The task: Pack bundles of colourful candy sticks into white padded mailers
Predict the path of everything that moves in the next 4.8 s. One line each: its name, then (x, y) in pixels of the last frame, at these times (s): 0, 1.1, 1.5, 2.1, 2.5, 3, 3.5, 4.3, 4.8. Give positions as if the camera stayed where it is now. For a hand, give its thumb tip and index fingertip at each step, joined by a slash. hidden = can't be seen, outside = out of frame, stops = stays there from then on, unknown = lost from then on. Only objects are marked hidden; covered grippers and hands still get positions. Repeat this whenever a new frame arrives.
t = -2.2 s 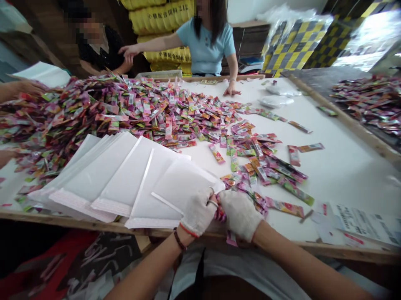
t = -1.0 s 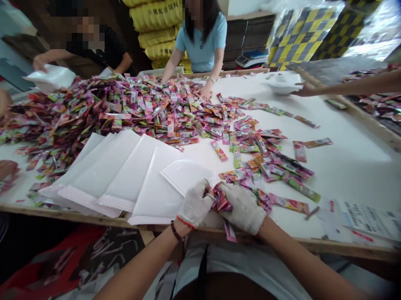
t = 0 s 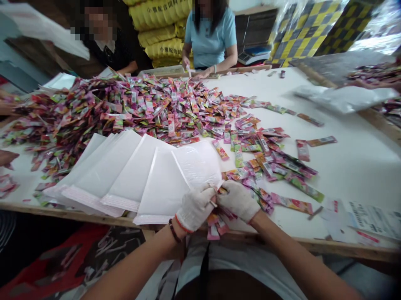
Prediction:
white padded mailer: (197, 165) (224, 140) (226, 135) (220, 120) (198, 174) (199, 168) (193, 170) (207, 164) (206, 169)
bundle of colourful candy sticks: (217, 200) (234, 110) (234, 102) (225, 89) (212, 184) hidden hidden hidden hidden
small bunch of candy sticks: hidden hidden hidden hidden hidden (237, 140) (247, 167) (238, 191) (243, 202)
left hand: (214, 196)/(217, 194) (209, 120)/(201, 129) (211, 104)/(206, 113) (199, 84)/(199, 93) (207, 164)/(204, 165) (202, 190)/(205, 187) (210, 177)/(213, 176) (233, 189)/(236, 187) (236, 187)/(237, 188)

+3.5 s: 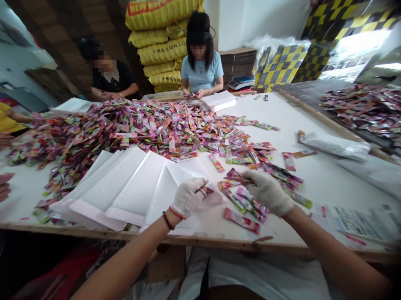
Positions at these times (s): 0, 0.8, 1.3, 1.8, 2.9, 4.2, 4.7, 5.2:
white padded mailer: (191, 182) (204, 176) (203, 180) (214, 188) (227, 228) (224, 238) (222, 217) (219, 219)
small bunch of candy sticks: (238, 177) (232, 200) (237, 209) (229, 211) hidden hidden hidden hidden
left hand: (207, 187)/(209, 186) (227, 196)/(230, 195) (230, 195)/(230, 196) (224, 199)/(227, 199) (206, 257)/(200, 270) (183, 264)/(185, 246) (201, 247)/(203, 256) (198, 236)/(194, 211)
right hand: (239, 184)/(238, 184) (221, 206)/(226, 207) (227, 193)/(225, 199) (223, 213)/(217, 205) (264, 250)/(255, 236) outside/(318, 293) (259, 245)/(262, 259) (234, 227)/(231, 215)

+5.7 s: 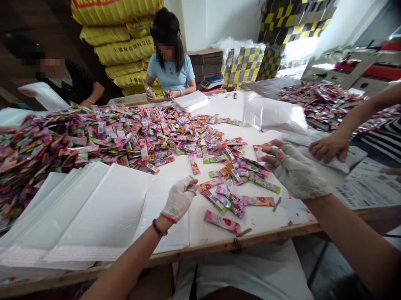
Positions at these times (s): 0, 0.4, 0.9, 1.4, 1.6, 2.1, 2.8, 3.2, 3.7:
white padded mailer: (274, 115) (342, 137) stops
bundle of colourful candy sticks: (231, 190) (232, 189) (243, 198) (238, 194) (234, 193) (227, 181) (235, 168) (248, 166) (237, 173)
left hand: (198, 185)/(199, 182) (209, 181)/(209, 179) (229, 196)/(234, 194) (243, 205)/(239, 192) (239, 211)/(238, 206) (217, 198)/(224, 184) (219, 171)/(218, 166) (200, 164)/(203, 160) (218, 172)/(219, 171)
right hand: (273, 150)/(268, 144) (266, 185)/(266, 183) (257, 196)/(254, 192) (229, 170)/(234, 165) (230, 173)/(232, 170) (237, 163)/(233, 153) (249, 169)/(249, 161) (260, 172)/(253, 163) (248, 179)/(244, 173)

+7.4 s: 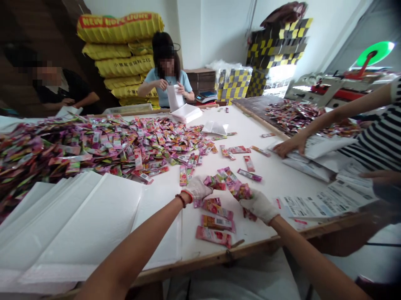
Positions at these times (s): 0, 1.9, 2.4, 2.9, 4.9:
white padded mailer: (160, 225) hidden hidden (158, 211) (161, 211)
bundle of colourful candy sticks: (237, 192) (200, 211) hidden hidden hidden
right hand: (240, 200)/(239, 198) (194, 219)/(192, 211) unknown

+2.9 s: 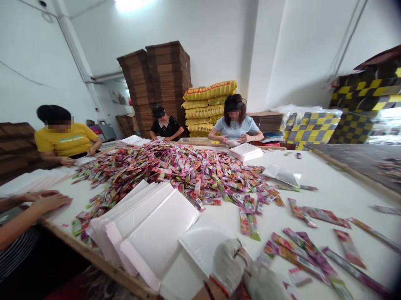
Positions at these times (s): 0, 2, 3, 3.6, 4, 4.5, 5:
white padded mailer: (207, 246) (210, 248) (201, 255) (251, 219) (265, 206) outside outside
bundle of colourful candy sticks: hidden hidden (255, 288) (257, 203) hidden hidden hidden
left hand: (240, 252)/(245, 259) (251, 273)/(249, 277) (237, 251)/(237, 255) unknown

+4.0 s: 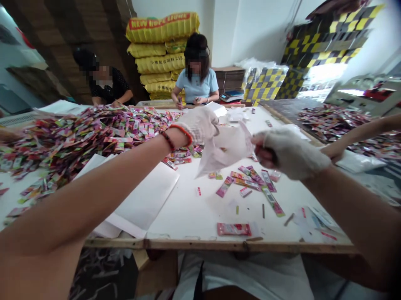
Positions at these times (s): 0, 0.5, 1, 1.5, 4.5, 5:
white padded mailer: (224, 148) (231, 236) (227, 230) (220, 243) hidden hidden
left hand: (219, 130)/(213, 143) (223, 257)/(218, 285) (226, 254)/(224, 278) (187, 255)/(193, 237) unknown
right hand: (248, 146)/(261, 155) outside (264, 277)/(266, 288) (271, 263)/(260, 249) (259, 166)/(253, 170) (248, 146)/(249, 141)

